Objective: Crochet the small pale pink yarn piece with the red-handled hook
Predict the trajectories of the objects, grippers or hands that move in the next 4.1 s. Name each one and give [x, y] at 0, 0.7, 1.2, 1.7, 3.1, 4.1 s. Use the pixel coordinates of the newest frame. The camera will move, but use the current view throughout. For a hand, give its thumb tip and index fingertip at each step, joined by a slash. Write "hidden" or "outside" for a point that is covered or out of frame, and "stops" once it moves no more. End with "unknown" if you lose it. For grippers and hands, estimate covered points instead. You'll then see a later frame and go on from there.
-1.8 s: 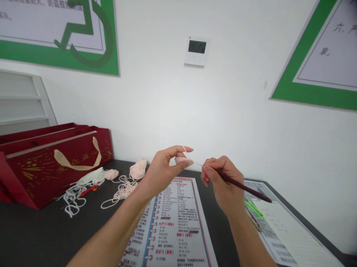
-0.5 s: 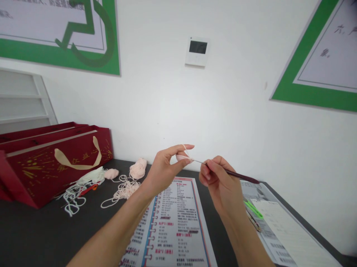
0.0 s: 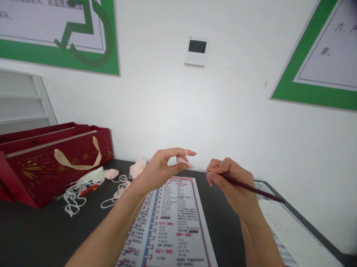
red-handled crochet hook: [240, 184] [223, 182] [231, 177] [224, 170] [216, 186] [230, 176]
left hand: [191, 164]/[196, 154] [195, 159]/[196, 147] [186, 164]/[192, 153] [192, 162]/[194, 152] [196, 163]/[199, 149] [190, 157]/[191, 143]
right hand: [209, 172]/[214, 177] [202, 168]/[205, 170] [207, 171]/[213, 173] [207, 164]/[213, 170] [196, 169]/[197, 172] [208, 164]/[212, 173]

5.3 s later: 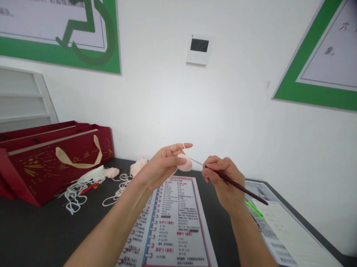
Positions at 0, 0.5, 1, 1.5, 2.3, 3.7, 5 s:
red-handled crochet hook: [229, 180] [226, 167] [235, 183] [217, 189] [236, 179] [230, 178] [237, 179]
small pale pink crochet piece: [185, 163] [186, 162] [185, 158] [192, 162] [186, 156] [187, 163] [187, 159]
left hand: [189, 159]/[192, 144] [194, 163]/[196, 148] [196, 158]/[194, 145] [199, 163]/[200, 148] [195, 157]/[196, 144] [190, 159]/[193, 144] [197, 159]/[196, 145]
right hand: [206, 170]/[211, 171] [213, 163]/[219, 169] [209, 166]/[214, 174] [201, 169]/[202, 173] [211, 164]/[215, 174] [206, 169]/[210, 170] [212, 165]/[216, 172]

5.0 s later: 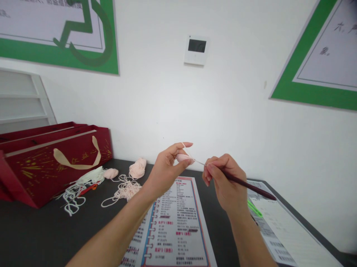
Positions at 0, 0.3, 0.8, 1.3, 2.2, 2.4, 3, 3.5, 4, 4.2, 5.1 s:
red-handled crochet hook: [233, 178] [233, 183] [215, 189] [200, 188] [215, 185] [206, 192] [230, 180] [228, 170] [234, 179] [234, 182] [214, 184]
small pale pink crochet piece: [184, 159] [184, 158] [190, 163] [186, 160] [190, 163] [189, 164] [181, 166] [183, 163] [184, 160] [184, 160] [189, 162]
left hand: [194, 158]/[193, 145] [193, 157]/[191, 145] [196, 163]/[196, 149] [194, 158]/[193, 146] [198, 162]/[197, 144] [197, 162]/[198, 146] [184, 164]/[192, 152] [191, 163]/[195, 152] [195, 160]/[194, 149] [193, 159]/[194, 148] [197, 162]/[197, 146]
right hand: [209, 165]/[212, 171] [208, 164]/[212, 173] [199, 169]/[199, 172] [193, 170]/[188, 171] [198, 168]/[200, 171] [195, 173]/[195, 176] [205, 173]/[210, 175] [210, 166]/[216, 171] [209, 167]/[214, 172] [207, 168]/[211, 172] [197, 168]/[198, 171]

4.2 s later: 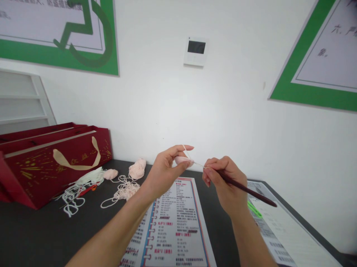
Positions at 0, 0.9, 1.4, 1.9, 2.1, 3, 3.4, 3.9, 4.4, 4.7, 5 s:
red-handled crochet hook: [233, 182] [214, 184] [201, 199] [222, 199] [224, 171] [229, 180] [227, 170] [232, 186] [218, 196] [213, 187] [207, 192]
small pale pink crochet piece: [184, 160] [188, 162] [180, 157] [179, 157] [187, 164] [181, 167] [185, 167] [184, 160] [194, 167] [190, 163] [189, 165]
left hand: [193, 160]/[193, 149] [197, 162]/[196, 147] [189, 156]/[190, 143] [187, 157]/[191, 148] [195, 163]/[197, 145] [184, 164]/[192, 150] [191, 167]/[196, 154] [193, 159]/[193, 147] [196, 166]/[201, 156] [198, 162]/[195, 148] [198, 162]/[196, 151]
right hand: [206, 169]/[210, 173] [197, 169]/[197, 172] [191, 175]/[186, 180] [200, 176]/[203, 183] [204, 165]/[209, 172] [204, 173]/[209, 174] [211, 166]/[218, 171] [206, 168]/[210, 174] [200, 170]/[201, 173] [197, 171]/[197, 174] [194, 171]/[190, 175]

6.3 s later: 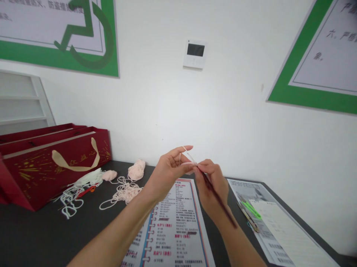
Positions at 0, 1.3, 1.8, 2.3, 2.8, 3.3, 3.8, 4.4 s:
red-handled crochet hook: [213, 190] [227, 174] [230, 188] [212, 189] [202, 198] [231, 175] [212, 190] [231, 181]
small pale pink crochet piece: [189, 166] [184, 163] [182, 161] [186, 164] [181, 158] [183, 162] [187, 169] [179, 173]
left hand: [197, 165]/[195, 148] [193, 162]/[192, 149] [191, 160]/[189, 147] [194, 164]/[194, 148] [188, 157]/[187, 144] [192, 163]/[192, 147] [194, 165]/[195, 149] [184, 171]/[194, 157]
right hand: [195, 171]/[196, 173] [207, 167]/[212, 171] [204, 170]/[208, 176] [195, 172]/[195, 174] [191, 175]/[188, 181] [208, 166]/[213, 174] [195, 173]/[197, 176] [205, 176]/[211, 178]

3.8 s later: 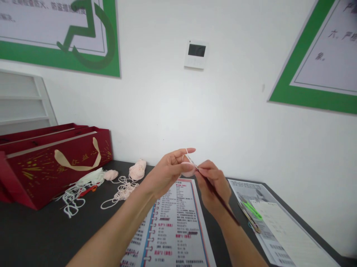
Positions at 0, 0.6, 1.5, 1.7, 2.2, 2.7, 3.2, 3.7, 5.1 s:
red-handled crochet hook: [214, 190] [232, 181] [229, 190] [219, 188] [198, 188] [235, 177] [207, 191] [228, 181] [234, 181]
small pale pink crochet piece: [188, 169] [180, 173] [183, 162] [189, 165] [184, 160] [185, 162] [188, 169] [181, 169] [185, 162]
left hand: [195, 165]/[196, 149] [185, 170]/[195, 157] [191, 160]/[191, 147] [192, 164]/[194, 149] [193, 159]/[190, 147] [194, 163]/[194, 148] [195, 163]/[196, 150] [187, 166]/[193, 153] [195, 161]/[192, 147]
right hand: [196, 173]/[198, 175] [206, 176]/[212, 178] [204, 170]/[207, 176] [198, 170]/[200, 174] [192, 172]/[187, 174] [209, 167]/[213, 175] [195, 172]/[195, 176] [203, 173]/[208, 175] [208, 169]/[211, 174]

